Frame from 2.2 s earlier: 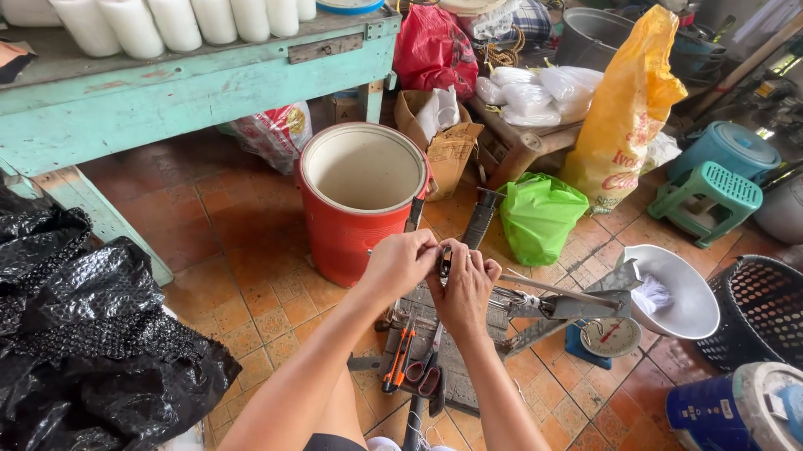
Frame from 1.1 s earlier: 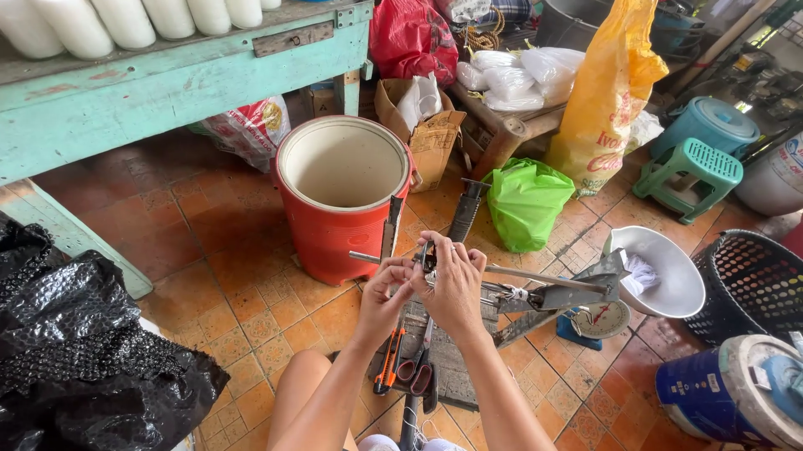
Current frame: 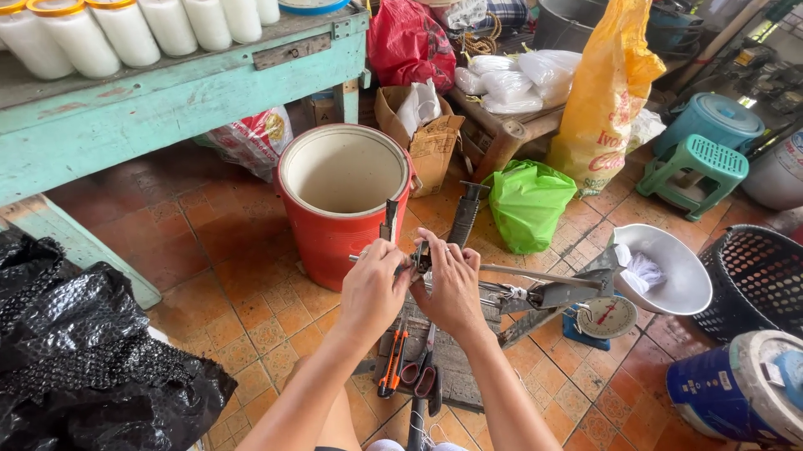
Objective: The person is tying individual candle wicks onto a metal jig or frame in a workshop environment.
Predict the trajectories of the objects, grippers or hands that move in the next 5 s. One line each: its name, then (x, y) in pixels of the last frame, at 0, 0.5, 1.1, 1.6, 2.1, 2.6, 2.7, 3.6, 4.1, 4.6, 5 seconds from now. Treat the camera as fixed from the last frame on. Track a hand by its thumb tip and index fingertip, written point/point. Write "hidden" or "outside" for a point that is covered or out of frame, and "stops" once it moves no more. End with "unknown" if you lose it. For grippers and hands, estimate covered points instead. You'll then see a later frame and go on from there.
metal wick jig frame with crossbar: (517, 274) (514, 270) (508, 270) (508, 270) (509, 270) (496, 270) (493, 270) (506, 281) (502, 275) stops
left hand: (410, 270)/(406, 271) (394, 275)/(391, 280) (397, 249)/(406, 245) (405, 285)/(407, 284) (405, 277)/(411, 279) (396, 287)/(402, 289) (397, 287)/(402, 288) (413, 259)/(411, 260) (409, 271)/(413, 273) (408, 277)/(412, 278) (416, 262)/(415, 263)

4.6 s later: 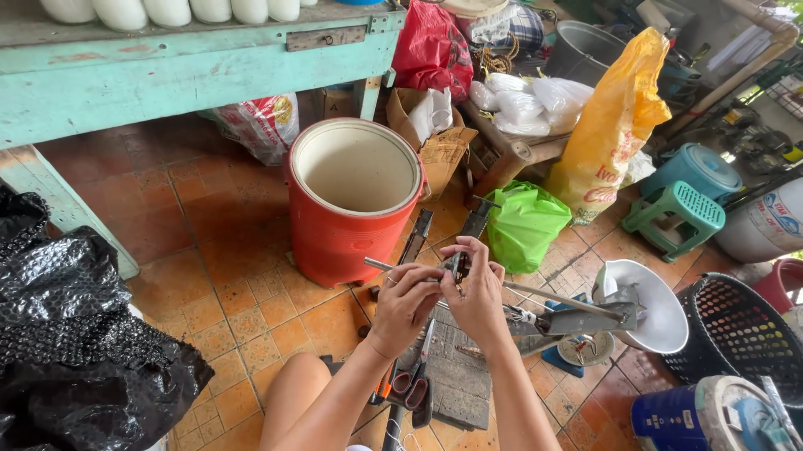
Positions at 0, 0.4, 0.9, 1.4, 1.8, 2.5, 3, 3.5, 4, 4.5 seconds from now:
metal wick jig frame with crossbar: (542, 297) (538, 295) (539, 306) (540, 299) (534, 306) (531, 314) (535, 310) (532, 305) stops
left hand: (441, 288)/(445, 290) (442, 273)/(440, 274) (440, 263)/(440, 266) (443, 282)/(441, 280) (439, 283)/(438, 285) (435, 273)/(434, 281) (438, 283)/(438, 273) (438, 270)/(434, 272) (432, 270)/(425, 276) (431, 266)/(431, 265)
right hand: (448, 276)/(455, 248) (446, 279)/(448, 255) (443, 288)/(447, 265) (449, 298)/(452, 247) (441, 304)/(445, 266) (434, 307)/(441, 269) (434, 296)/(445, 267) (435, 292)/(444, 268) (433, 285)/(442, 265) (437, 279)/(449, 255)

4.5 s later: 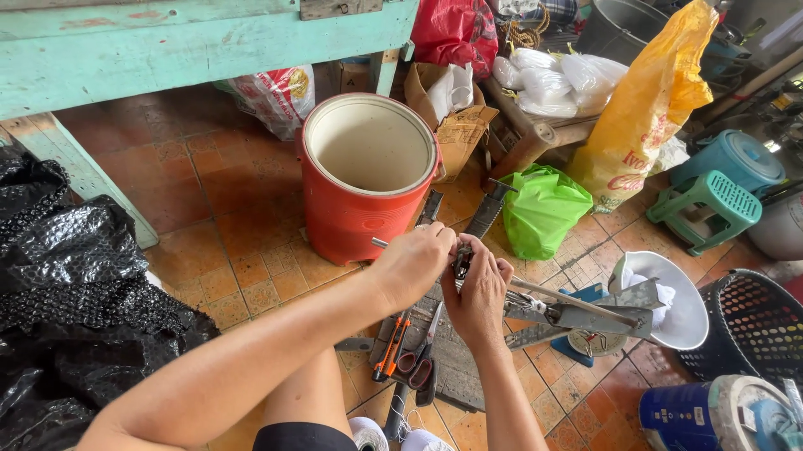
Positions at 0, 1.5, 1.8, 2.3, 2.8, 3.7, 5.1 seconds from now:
metal wick jig frame with crossbar: (547, 293) (543, 300) (543, 300) (541, 294) (536, 299) (533, 304) (533, 290)
left hand: (442, 252)/(442, 252) (455, 255)/(449, 257) (455, 253)/(451, 258) (450, 260)/(453, 252) (450, 269)/(453, 256) (451, 265)/(451, 255) (451, 269)/(452, 268)
right hand: (448, 266)/(462, 243) (455, 267)/(467, 243) (454, 266)/(465, 243) (452, 266)/(459, 245) (450, 278)/(452, 253) (445, 284)/(450, 260) (448, 276)/(443, 247)

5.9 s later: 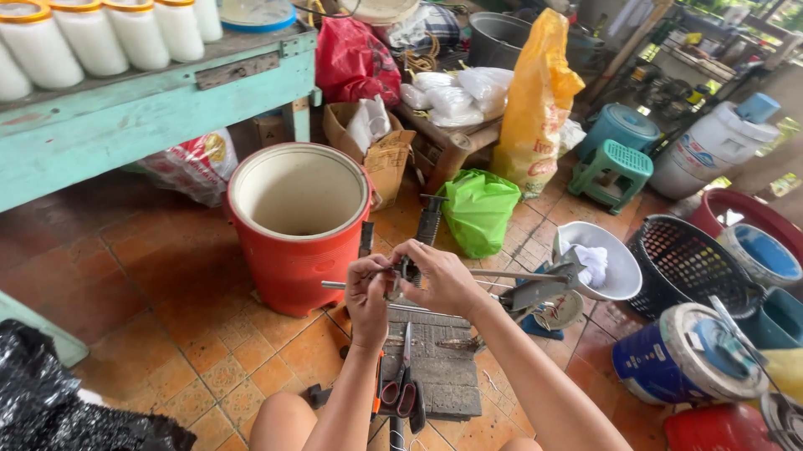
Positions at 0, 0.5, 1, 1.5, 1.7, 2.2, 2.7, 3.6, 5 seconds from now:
metal wick jig frame with crossbar: (487, 276) (495, 264) (497, 266) (492, 266) (490, 265) (489, 270) (491, 294) (483, 300) (501, 293)
left hand: (382, 270)/(379, 273) (400, 266)/(389, 267) (401, 280)/(393, 275) (399, 275)/(395, 273) (398, 274)/(393, 272) (399, 278)/(399, 277) (402, 284)/(402, 288) (391, 303)/(392, 292) (415, 267)/(411, 271)
right hand: (399, 286)/(396, 261) (407, 269)/(407, 250) (414, 268)/(411, 259) (401, 264)/(408, 256) (402, 265)/(409, 259) (400, 278)/(404, 263) (400, 301)/(401, 288) (401, 304)/(402, 292) (416, 287)/(413, 229)

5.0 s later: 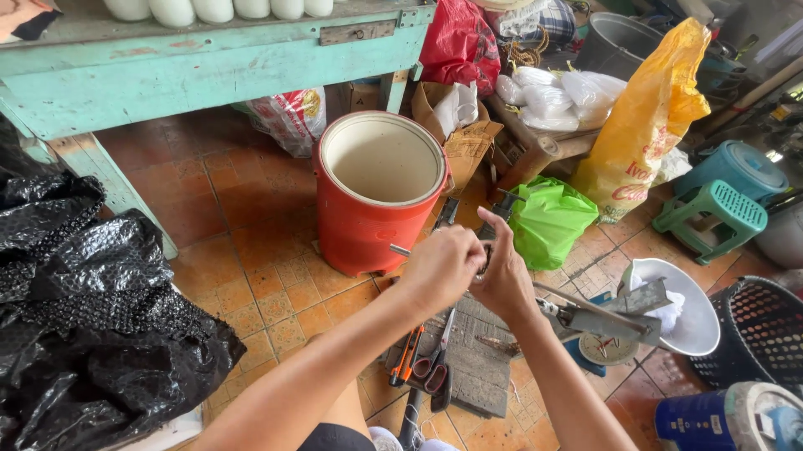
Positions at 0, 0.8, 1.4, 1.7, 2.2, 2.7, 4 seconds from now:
left hand: (477, 249)/(472, 252) (473, 245)/(473, 245) (461, 259)/(454, 241) (459, 251)/(463, 243) (466, 258)/(462, 258) (459, 267)/(459, 270) (459, 264)/(461, 270)
right hand: (473, 268)/(487, 212) (466, 277)/(484, 217) (462, 275)/(466, 245) (461, 266)/(478, 244) (473, 280)/(486, 256) (465, 294)/(473, 252) (467, 256)/(471, 259)

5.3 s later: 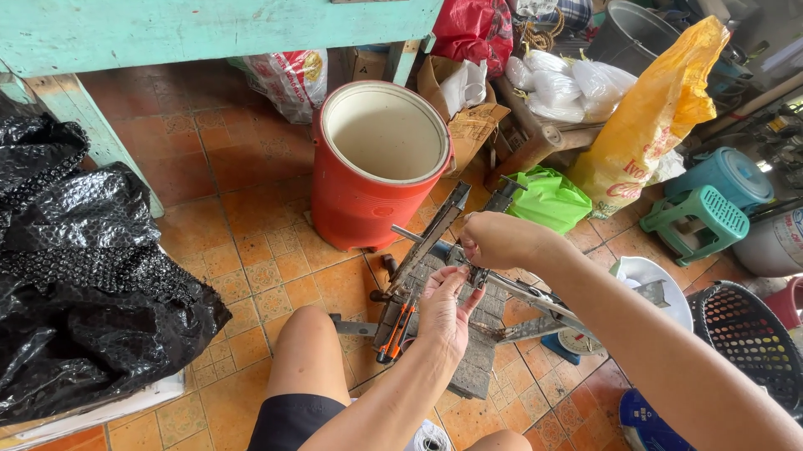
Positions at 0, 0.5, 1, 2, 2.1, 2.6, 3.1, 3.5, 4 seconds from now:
metal wick jig frame with crossbar: (555, 301) (550, 293) (552, 287) (555, 286) (555, 287) (557, 292) (572, 285) (563, 278) (563, 274)
left hand: (469, 270)/(454, 271) (467, 260)/(453, 262) (467, 248)/(467, 239) (473, 259)/(476, 263) (471, 261)/(475, 263) (456, 258)/(465, 249) (486, 245)/(487, 235) (483, 238)/(481, 228) (483, 237)/(482, 222)
right hand: (474, 261)/(478, 261) (470, 292)/(472, 261) (477, 267)/(476, 247) (482, 261)/(482, 240) (480, 263)/(481, 233) (481, 269)/(483, 247) (622, 330)/(671, 337) (633, 322)/(653, 320) (630, 316)/(649, 316)

